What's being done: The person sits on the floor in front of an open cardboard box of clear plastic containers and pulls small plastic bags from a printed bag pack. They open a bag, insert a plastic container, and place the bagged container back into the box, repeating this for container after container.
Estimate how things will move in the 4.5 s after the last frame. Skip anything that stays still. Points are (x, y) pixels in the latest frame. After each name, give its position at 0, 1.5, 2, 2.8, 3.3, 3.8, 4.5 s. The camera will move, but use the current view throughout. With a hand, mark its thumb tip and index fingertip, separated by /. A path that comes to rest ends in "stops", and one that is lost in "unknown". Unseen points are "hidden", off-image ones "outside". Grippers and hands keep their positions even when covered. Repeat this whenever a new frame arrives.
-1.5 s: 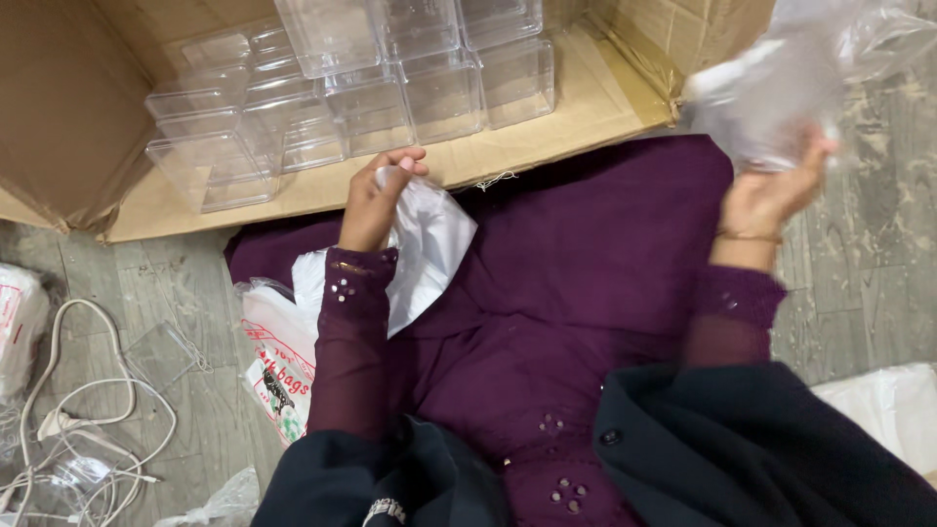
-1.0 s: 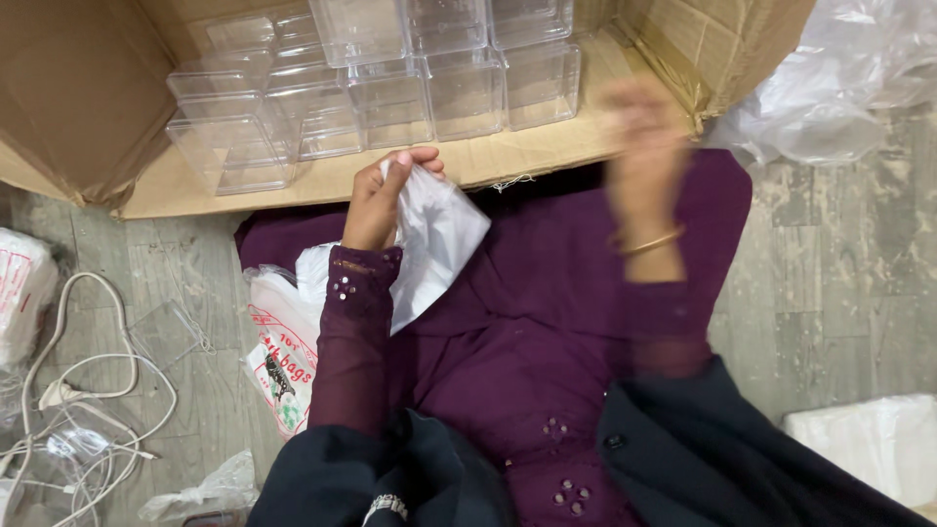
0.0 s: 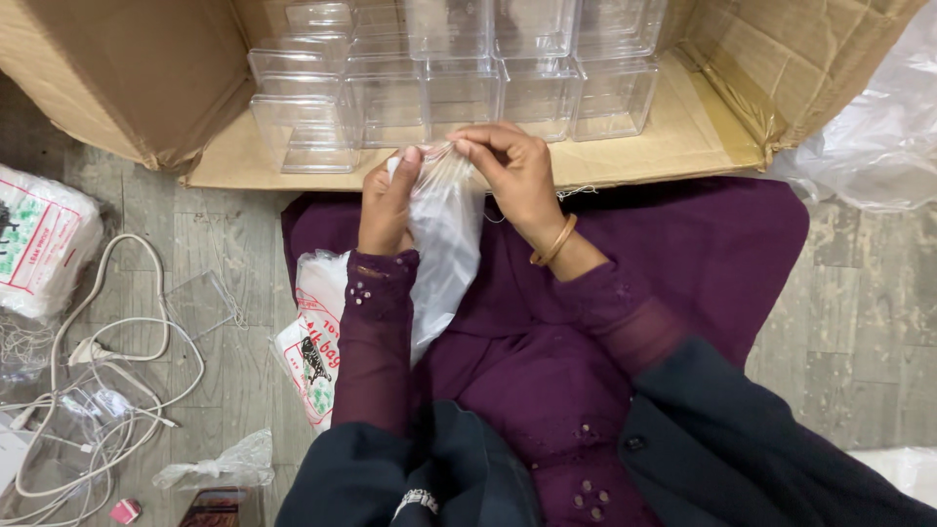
bunch of thin plastic bags: (442, 249) (451, 281) (472, 253) (496, 252) (496, 238) (416, 130) (522, 214)
thin clear plastic bag: (451, 198) (517, 249) (840, 155) (893, 136) stops
clear plastic container: hidden (511, 243) (847, 154) hidden hidden hidden hidden
thin clear plastic bag: hidden hidden hidden (539, 190) (555, 151) (591, 81) (644, 162)
clear plastic container: hidden hidden hidden hidden hidden (571, 40) (616, 168)
left hand: (413, 153)/(430, 152) (472, 156)/(479, 158) (489, 163)/(497, 151) (503, 156)/(500, 155) (484, 83)/(488, 103) (525, 13)/outside (590, 67)/(579, 82)
right hand: (462, 147)/(455, 139) (537, 172)/(504, 179) (906, 211)/(886, 169) (542, 164)/(535, 158) (612, 108)/(596, 117) (645, 7)/outside (662, 116)/(629, 119)

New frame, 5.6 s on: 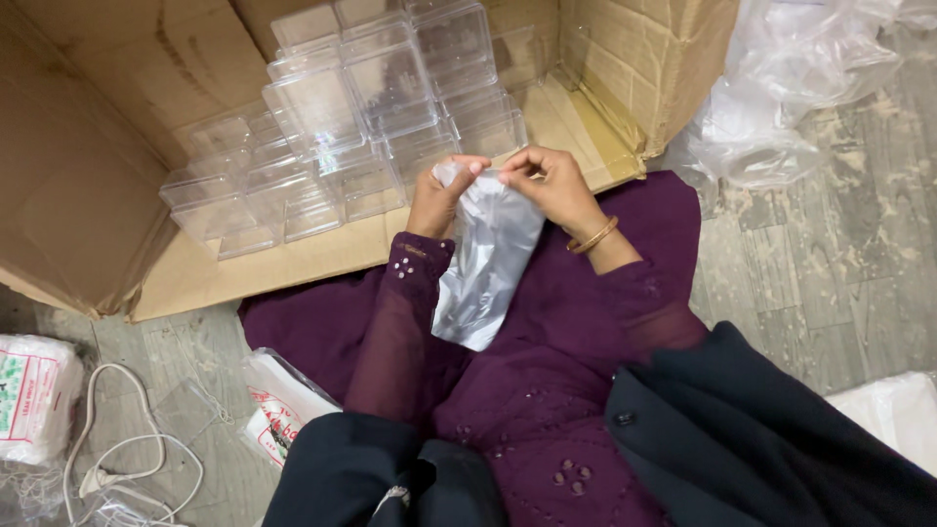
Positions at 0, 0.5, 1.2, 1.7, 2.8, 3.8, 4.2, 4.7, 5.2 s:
bunch of thin plastic bags: (483, 263) (488, 271) (482, 275) (464, 265) (495, 247) (500, 262) (420, 214) (427, 243) (451, 273)
thin clear plastic bag: (495, 212) (500, 212) (515, 199) (497, 196) (798, 31) (816, 36) stops
clear plastic container: hidden hidden (492, 143) (461, 159) hidden hidden hidden hidden hidden
thin clear plastic bag: hidden hidden hidden hidden hidden (486, 189) (429, 136) (453, 187) (477, 212)
clear plastic container: hidden hidden hidden hidden hidden hidden hidden (441, 128) (483, 213)
left hand: (478, 165)/(485, 163) (480, 163)/(484, 170) (460, 147)/(456, 126) (404, 137)/(403, 135) (484, 164)/(487, 157) (441, 143)/(455, 158) (373, 91)/(358, 88) (388, 119)/(395, 111) (448, 121)/(453, 123)
right hand: (503, 176)/(503, 168) (507, 159)/(497, 161) (542, 128)/(519, 105) (483, 116)/(476, 115) (810, 5)/outside (492, 138)/(485, 147) (456, 49)/(441, 40) (484, 99)/(477, 95) (526, 158)/(473, 154)

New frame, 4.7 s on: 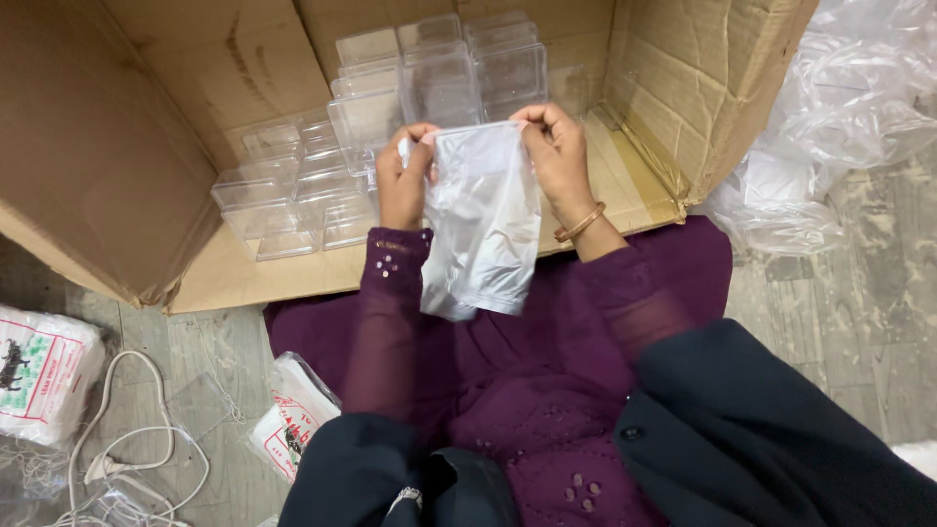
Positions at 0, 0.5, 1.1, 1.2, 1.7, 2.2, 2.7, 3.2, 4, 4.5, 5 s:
bunch of thin plastic bags: (451, 263) (472, 295) (490, 291) (491, 290) (495, 281) (496, 303) (461, 306) (476, 300) (467, 313) (503, 296) (505, 277)
thin clear plastic bag: (486, 212) (510, 241) (858, 100) (849, 95) (843, 104) (843, 104) (843, 104) (843, 104) (843, 104) hidden hidden
clear plastic container: (477, 154) (512, 240) (873, 96) (848, 87) hidden hidden hidden hidden hidden hidden hidden
thin clear plastic bag: hidden hidden hidden hidden (516, 235) (510, 242) (509, 243) (513, 237) (507, 238) (823, 118) (849, 93)
clear plastic container: hidden hidden hidden hidden hidden hidden hidden (493, 189) (503, 237) (827, 110) hidden
left hand: (427, 140)/(434, 133) (485, 148)/(489, 149) (501, 184)/(512, 191) (490, 181)/(507, 192) (473, 169)/(490, 177) (488, 189)/(492, 205) (450, 185)/(439, 192) (451, 176)/(452, 158) (513, 143)/(517, 152) (522, 190)/(534, 192) (485, 171)/(509, 179)
right hand: (522, 129)/(515, 125) (566, 194)/(512, 184) outside/(928, 89) (932, 84)/(916, 65) (509, 207)/(510, 195) (516, 182)/(518, 180) (534, 161)/(524, 163) (538, 169)/(528, 147) (561, 205)/(518, 197) (910, 132)/(882, 112) (578, 173)/(582, 139)

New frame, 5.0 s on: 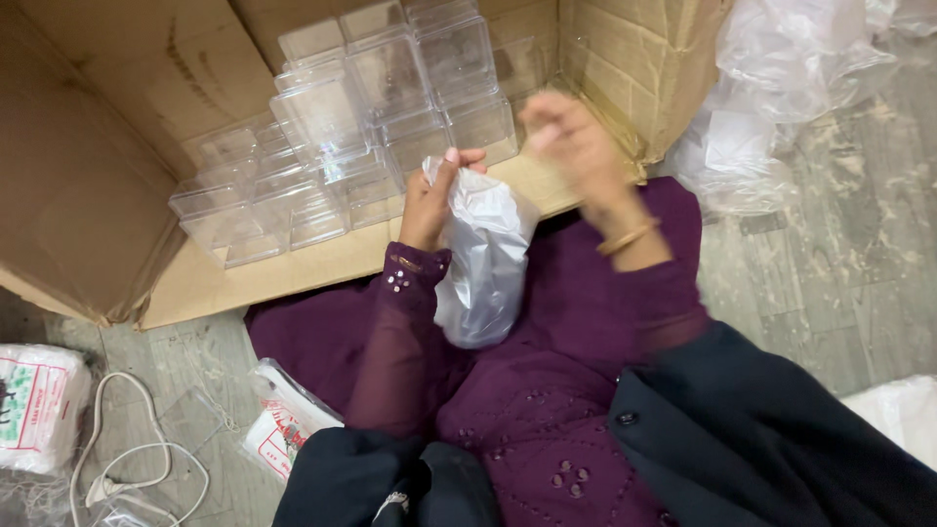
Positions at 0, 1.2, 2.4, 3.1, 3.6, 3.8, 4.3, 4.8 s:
bunch of thin plastic bags: (483, 261) (394, 269) (408, 251) (441, 276) (470, 262) (478, 265) (465, 258) (479, 296)
thin clear plastic bag: hidden (403, 208) (393, 159) (410, 181) (422, 193) (428, 183) (555, 231) (553, 159)
clear plastic container: hidden hidden (371, 105) (389, 99) (404, 97) (422, 94) (526, 105) (456, 136)
left hand: (451, 156)/(477, 161) (339, 151)/(328, 155) (330, 118)/(337, 141) (349, 146)/(355, 159) (359, 143)/(363, 145) (370, 130)/(388, 137) (462, 169)/(464, 146) (462, 185)/(419, 131)
right hand: (545, 148)/(545, 113) (414, 113)/(403, 113) (426, 101)/(413, 94) (451, 112)/(436, 89) (468, 101)/(463, 84) (464, 123)/(477, 86) (517, 119)/(506, 99) (565, 78)/(551, 77)

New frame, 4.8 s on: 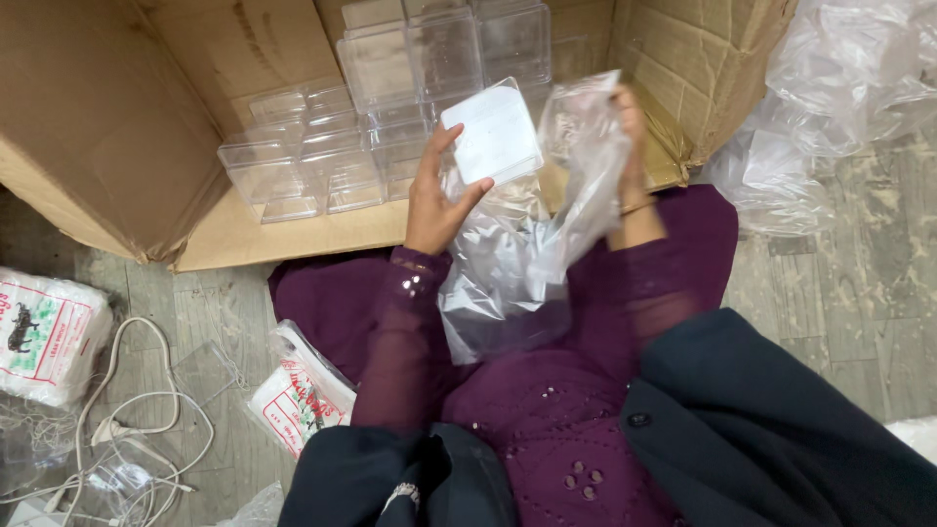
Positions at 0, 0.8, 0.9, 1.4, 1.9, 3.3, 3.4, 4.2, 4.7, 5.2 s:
bunch of thin plastic bags: (495, 293) (490, 290) (482, 288) (480, 256) (491, 294) (524, 291) (526, 291) (536, 289) (328, 337) (343, 293)
thin clear plastic bag: (583, 168) (549, 210) (549, 203) (505, 174) (538, 230) (725, 240) (728, 227) hidden hidden hidden
clear plastic container: (492, 135) (481, 143) (481, 143) (480, 144) (518, 208) (722, 252) (727, 233) hidden hidden hidden
left hand: (491, 183)/(457, 125) (506, 197)/(515, 205) (497, 192)/(503, 197) (448, 154)/(442, 132) (474, 219)/(483, 195) (539, 215)/(535, 193) (545, 232)/(537, 197) (540, 230)/(534, 202) (306, 276)/(293, 255) (260, 217)/(240, 194)
right hand: (605, 91)/(590, 89) (546, 117)/(544, 110) (557, 105)/(556, 99) (523, 129)/(508, 105) (547, 174)/(545, 174) (743, 283)/(727, 287) (738, 251)/(720, 252) (774, 131)/(760, 133) (665, 150)/(664, 140) (772, 158)/(794, 134)

